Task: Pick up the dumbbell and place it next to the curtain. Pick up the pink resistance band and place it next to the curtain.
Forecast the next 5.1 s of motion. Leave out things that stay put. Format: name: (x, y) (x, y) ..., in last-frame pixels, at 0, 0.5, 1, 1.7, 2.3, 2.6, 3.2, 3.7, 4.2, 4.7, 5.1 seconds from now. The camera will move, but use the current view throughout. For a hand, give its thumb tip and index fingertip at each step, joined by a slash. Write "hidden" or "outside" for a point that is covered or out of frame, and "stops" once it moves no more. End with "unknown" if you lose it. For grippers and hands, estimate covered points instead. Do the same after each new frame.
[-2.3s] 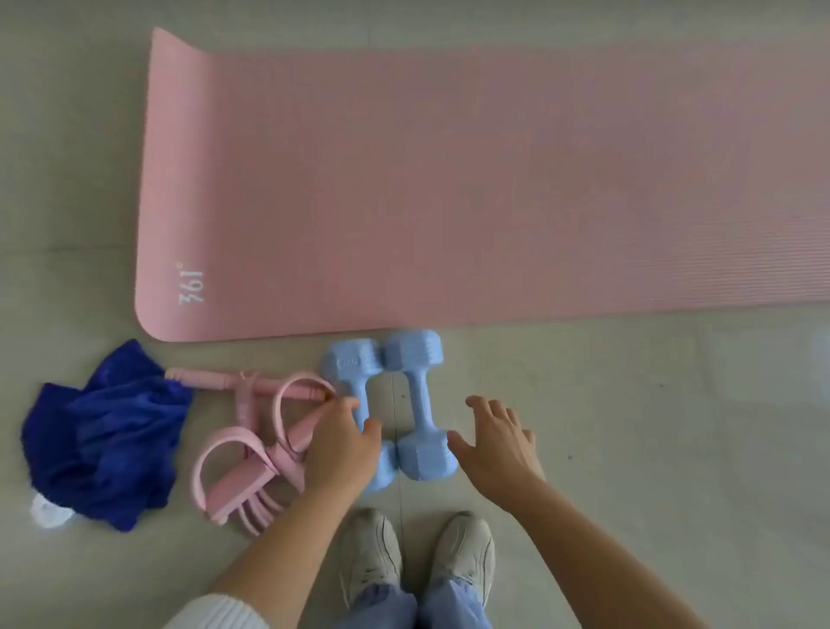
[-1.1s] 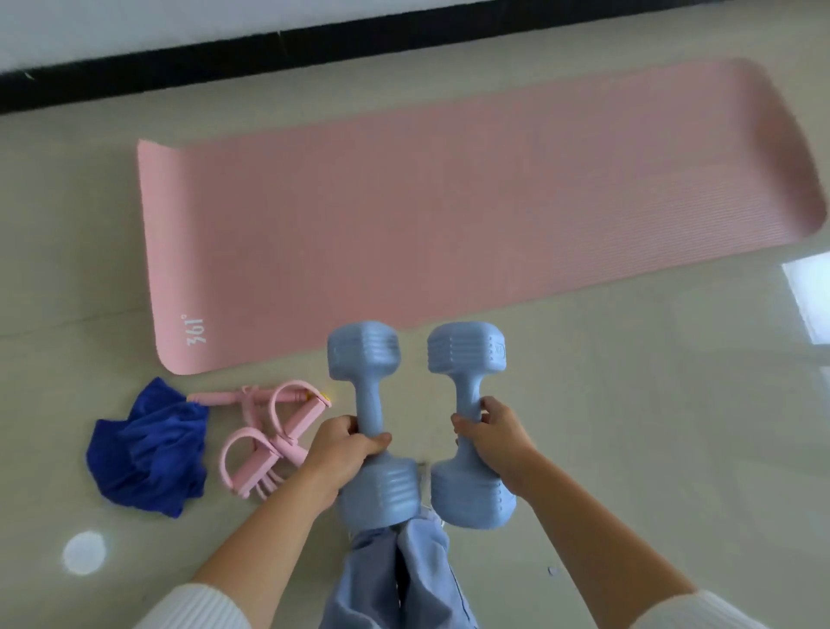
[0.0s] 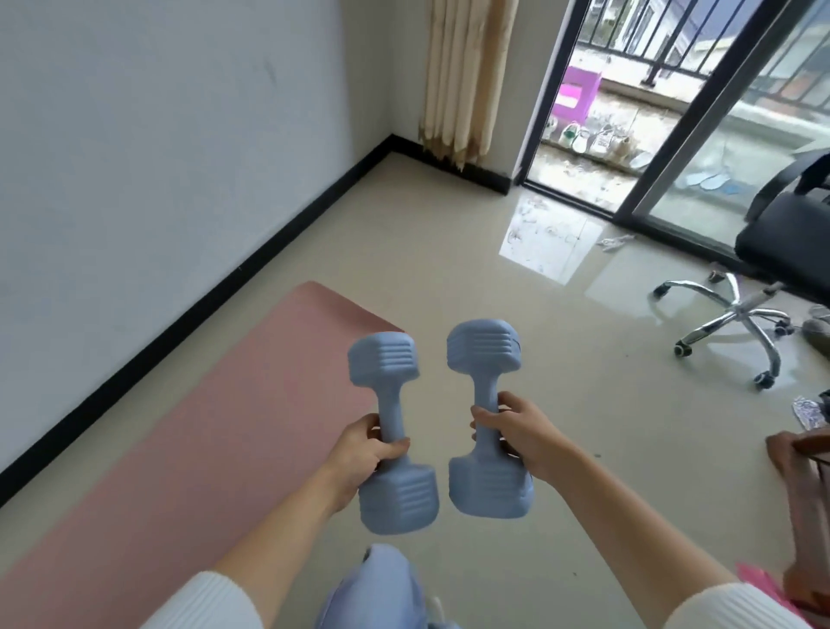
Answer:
light blue dumbbell: (392, 429) (454, 177) (494, 92) (480, 146) (468, 189) (468, 190) (468, 190) (473, 182) stops
light blue dumbbell: (488, 418) (514, 193) (532, 112) (505, 165) (488, 207) (484, 206) (484, 206) (482, 210) (482, 210) (482, 210) hidden
left hand: (411, 443)/(402, 433) (465, 180)/(460, 183) (502, 91)/(498, 97) (485, 144)/(482, 148) (472, 189)/(470, 191) (473, 188)/(470, 190) (471, 190)/(471, 191) (474, 165)/(473, 170) (480, 79)/(477, 84) (485, 71)/(475, 78) (483, 153)/(463, 160)
right hand: (469, 410)/(474, 412) (505, 179)/(507, 184) (524, 96)/(527, 102) (501, 151)/(503, 151) (485, 196)/(486, 197) (481, 195)/(482, 195) (482, 195)/(484, 195) (489, 171)/(494, 175) (497, 82)/(496, 85) (504, 69)/(491, 67) (491, 143)/(466, 140)

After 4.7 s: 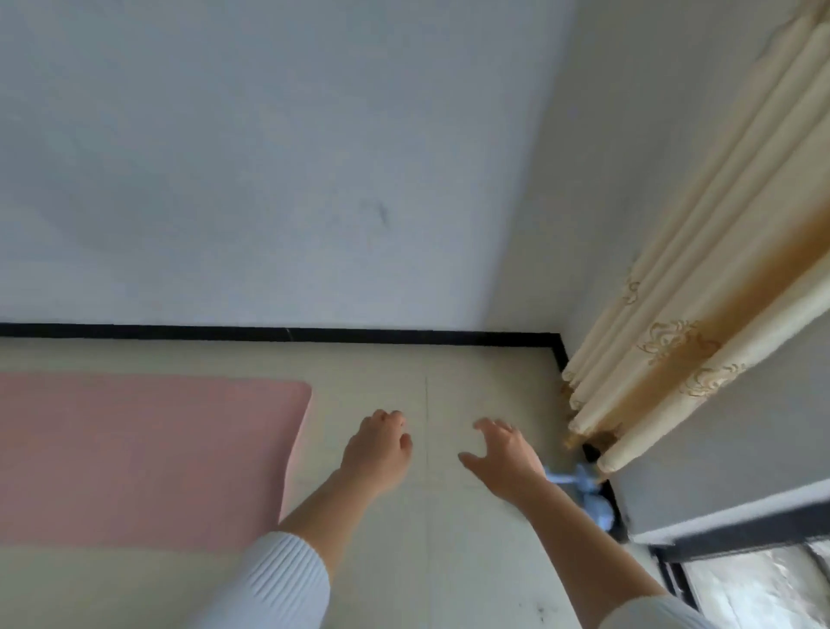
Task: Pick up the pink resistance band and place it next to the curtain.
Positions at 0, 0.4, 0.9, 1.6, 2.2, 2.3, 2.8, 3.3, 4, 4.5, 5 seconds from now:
left hand: (403, 426)/(402, 415) (7, 568)/(23, 535) outside outside outside outside outside outside outside outside outside
right hand: (460, 449)/(474, 421) (93, 562)/(126, 505) outside outside outside outside outside outside outside outside outside

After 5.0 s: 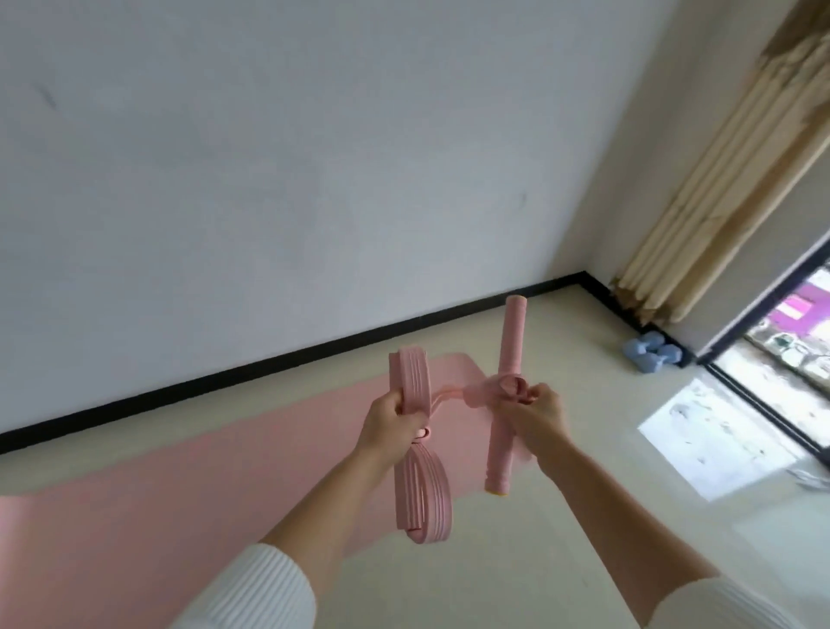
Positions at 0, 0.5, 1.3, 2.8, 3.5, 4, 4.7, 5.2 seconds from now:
pink pedal resistance band: (451, 415) (647, 350) (719, 258) (614, 304) (605, 321) stops
left hand: (426, 417)/(426, 402) (654, 314)/(635, 327) (734, 233)/(725, 240) (619, 297)/(621, 297) (603, 316)/(604, 319) (610, 321)/(611, 324) (618, 291)/(625, 293) (631, 228)/(630, 226)
right hand: (487, 401)/(511, 400) (694, 348)/(713, 354) (751, 260)/(757, 255) (611, 306)/(616, 311) (596, 327)/(600, 327) (600, 329)/(599, 330) (621, 311)/(623, 314) (647, 237)/(646, 239)

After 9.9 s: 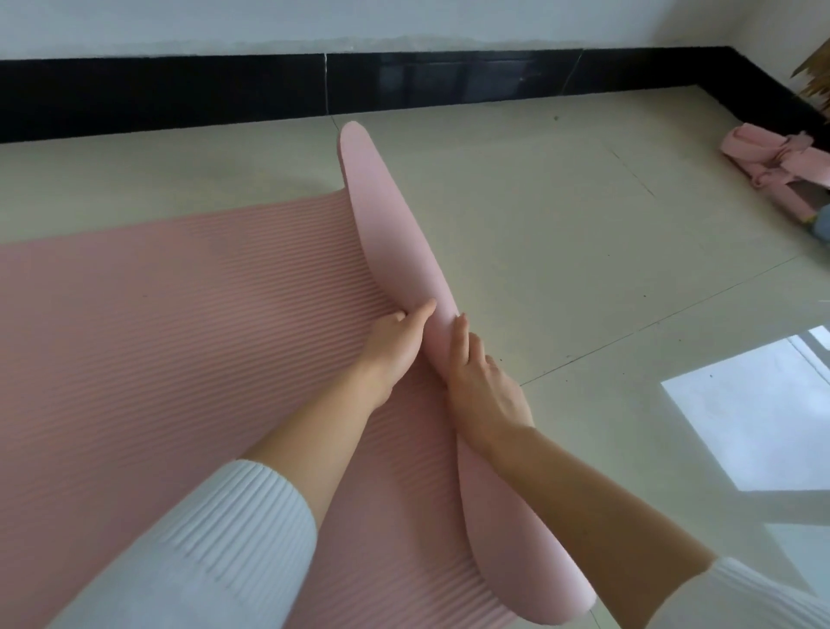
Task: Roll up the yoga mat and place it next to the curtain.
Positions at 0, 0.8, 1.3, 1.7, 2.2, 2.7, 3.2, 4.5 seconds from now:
pink yoga mat: (376, 376) (382, 393) (356, 402) (310, 411) (284, 422) (174, 475) (20, 547) (179, 478)
left hand: (438, 296)/(434, 318) (388, 329)/(370, 331) (327, 363)/(327, 364) (273, 409)/(293, 406) (212, 418)/(206, 357) (87, 478)/(60, 425) outside (76, 474)/(140, 464)
right hand: (473, 374)/(467, 315) (398, 405)/(390, 380) (357, 415)/(400, 373) (337, 402)/(331, 392) (297, 403)/(312, 405) (197, 447)/(188, 456) outside (184, 448)/(160, 443)

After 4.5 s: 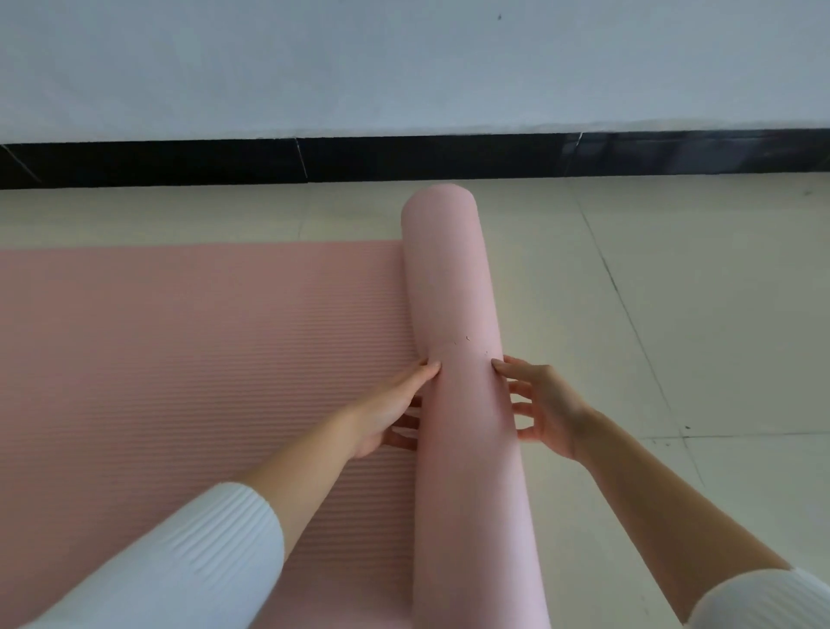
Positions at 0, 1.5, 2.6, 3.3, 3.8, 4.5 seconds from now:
pink yoga mat: (460, 396) (331, 394) (255, 401) (509, 396) (552, 396) (558, 395)
left hand: (442, 362)/(452, 375) (301, 341)/(294, 367) (221, 364)/(226, 363) (496, 406)/(464, 357) (519, 408)/(503, 356) (564, 421)/(523, 343)
right hand: (493, 369)/(477, 363) (341, 314)/(334, 316) (292, 368)/(290, 380) (551, 366)/(531, 377) (600, 356)/(594, 362) (601, 374)/(595, 365)

